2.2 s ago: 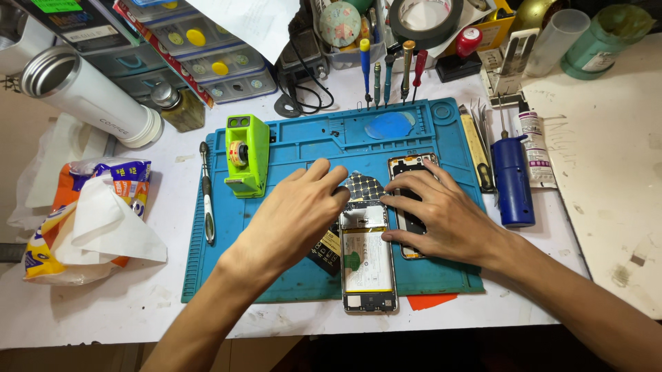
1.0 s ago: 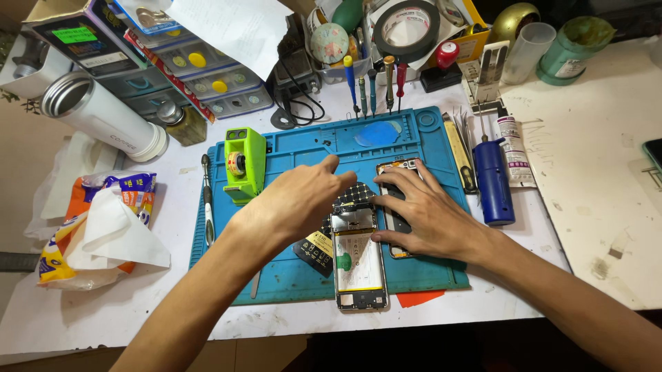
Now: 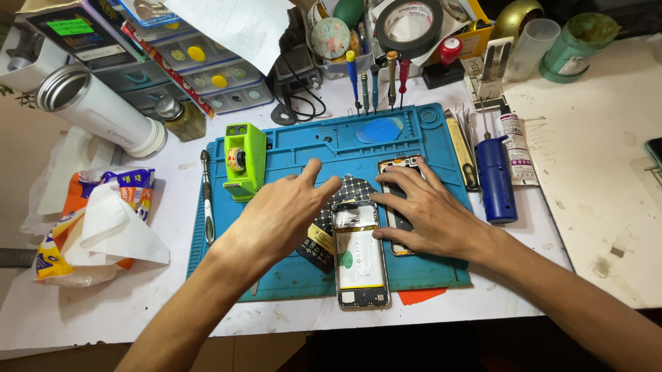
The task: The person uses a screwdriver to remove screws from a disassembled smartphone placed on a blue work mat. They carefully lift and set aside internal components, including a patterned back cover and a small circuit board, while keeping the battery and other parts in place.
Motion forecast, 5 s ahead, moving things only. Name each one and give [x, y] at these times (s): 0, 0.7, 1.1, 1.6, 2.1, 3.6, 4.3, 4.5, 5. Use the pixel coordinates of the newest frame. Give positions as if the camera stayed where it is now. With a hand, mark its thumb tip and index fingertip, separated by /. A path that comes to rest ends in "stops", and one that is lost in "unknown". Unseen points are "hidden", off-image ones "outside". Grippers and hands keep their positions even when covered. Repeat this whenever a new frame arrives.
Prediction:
small silver precision screwdriver: hidden [318, 205] [299, 192] [294, 194] [294, 193] [310, 195] [306, 200] [312, 199] hidden
left hand: [294, 208]/[327, 193] [301, 205]/[311, 197] [307, 193]/[310, 194] [297, 189]/[301, 196] [295, 194]/[302, 194] [310, 192]/[312, 195] [300, 191]/[303, 195] [305, 195]/[307, 200] [320, 197]/[334, 193]

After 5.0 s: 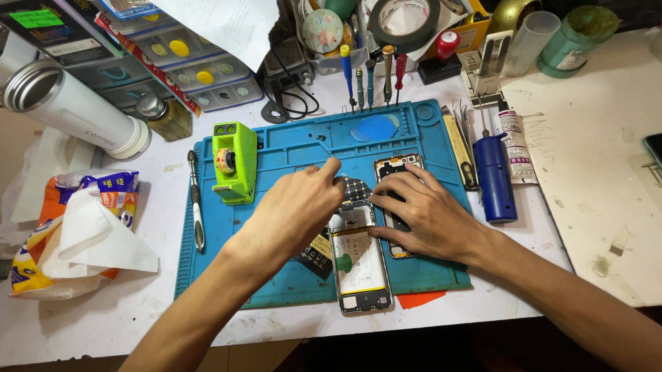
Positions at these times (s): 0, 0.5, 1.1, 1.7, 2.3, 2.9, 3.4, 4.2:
small silver precision screwdriver: hidden hidden hidden hidden hidden [314, 195] [311, 211] [313, 215]
left hand: [315, 199]/[330, 194] [301, 204]/[316, 195] [302, 208]/[328, 191] [298, 212]/[324, 192] [299, 208]/[319, 192] [303, 190]/[297, 196] [304, 212]/[299, 217] [304, 216]/[302, 225]

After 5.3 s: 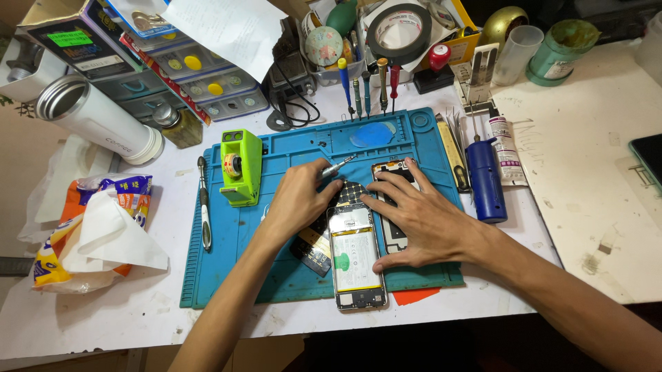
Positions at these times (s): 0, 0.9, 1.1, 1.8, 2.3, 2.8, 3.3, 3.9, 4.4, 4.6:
small silver precision screwdriver: [332, 169] [259, 148] [212, 153] [294, 214] [297, 234] [297, 243] [275, 231] [291, 246] [278, 222] [270, 211]
black and gold patterned card: [322, 224] [299, 193] [265, 184] [222, 252] stops
black camera cover plate with silver foil: hidden [309, 240] [309, 240] [312, 232] [304, 225] [303, 223] [281, 207] [298, 218] [304, 222] [304, 222]
left hand: [339, 186]/[335, 177] [276, 156]/[275, 159] [233, 153]/[235, 159] [307, 241]/[288, 218] [300, 245]/[285, 239] [304, 250]/[283, 249] [274, 239]/[264, 240] [290, 244]/[278, 240] [286, 223]/[268, 241] [276, 218]/[270, 173]

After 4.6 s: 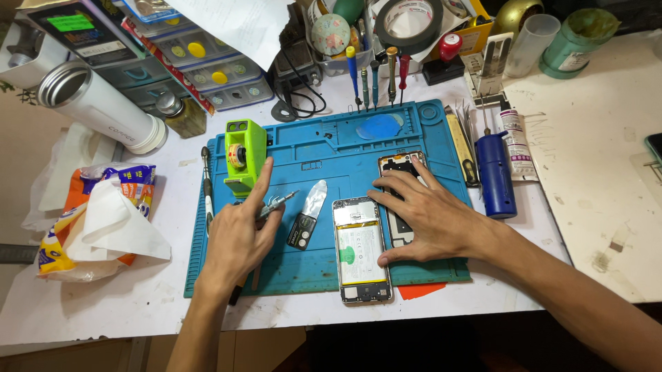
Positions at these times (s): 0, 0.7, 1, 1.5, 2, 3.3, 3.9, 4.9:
small silver precision screwdriver: [273, 205] [285, 216] [292, 201] [311, 213] [321, 204] hidden hidden hidden
black camera cover plate with silver foil: [307, 216] [286, 202] [285, 199] [280, 180] stops
left hand: [280, 212]/[274, 165] [291, 220]/[273, 219] [286, 212]/[279, 219] [310, 217]/[301, 215] [317, 205]/[306, 207] [336, 182]/[339, 194] [340, 185]/[355, 179] [327, 197]/[340, 186]
right hand: [380, 269]/[367, 194] [386, 277]/[366, 193] [386, 282]/[364, 193] [382, 282]/[365, 195] stops

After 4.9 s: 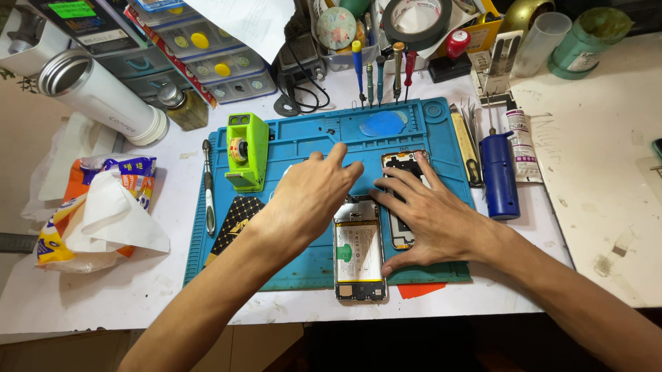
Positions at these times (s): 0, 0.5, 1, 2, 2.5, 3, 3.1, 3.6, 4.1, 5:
small silver precision screwdriver: hidden hidden [339, 188] [338, 202] [295, 182] [305, 189] [308, 188] [339, 189] [352, 193] hidden
left hand: [331, 192]/[344, 181] [325, 197]/[343, 185] [336, 180]/[318, 179] [343, 207]/[336, 200] [289, 180]/[282, 183] [298, 186]/[292, 187] [302, 185]/[296, 185] [333, 187]/[326, 183] [353, 187]/[341, 182] [373, 175]/[378, 179]
right hand: [382, 278]/[370, 191] [383, 279]/[369, 191] [383, 277]/[366, 192] [373, 211]/[367, 197] [367, 247]/[365, 183] [369, 258]/[364, 187] [369, 257]/[364, 187] [369, 256]/[374, 190] [372, 257]/[377, 193] [382, 255]/[382, 185]

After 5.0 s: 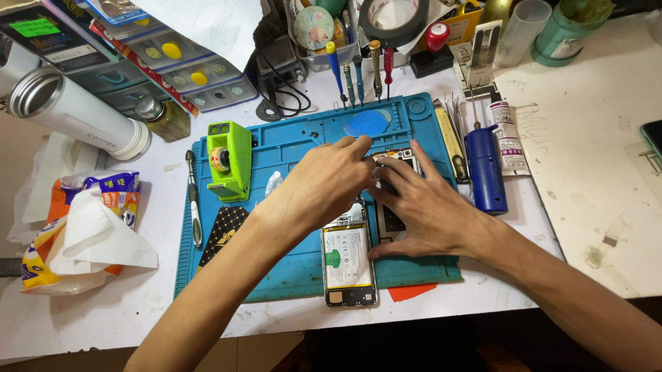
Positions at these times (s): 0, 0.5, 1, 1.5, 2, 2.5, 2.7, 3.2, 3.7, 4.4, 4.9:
phone back housing with black inner lining: [397, 198] [397, 198] [397, 197] [403, 193] [407, 194] [406, 190] [412, 188] [419, 186] [416, 181] stops
left hand: [358, 177]/[363, 181] [354, 184]/[361, 181] [345, 189]/[365, 171] [344, 197]/[375, 173] [341, 190]/[367, 169] [337, 194]/[363, 179] [336, 195]/[361, 178] [335, 200]/[359, 177] [336, 196]/[360, 177] [331, 194]/[337, 182] [327, 199]/[329, 198]
right hand: [371, 259]/[368, 187] [373, 260]/[368, 207] [380, 231]/[377, 203] [380, 235]/[385, 220] [389, 223]/[390, 196] [383, 222]/[381, 168] [390, 210]/[383, 161] [394, 200]/[396, 150] [369, 243]/[376, 198] [370, 249]/[370, 203] [369, 208]/[371, 200]

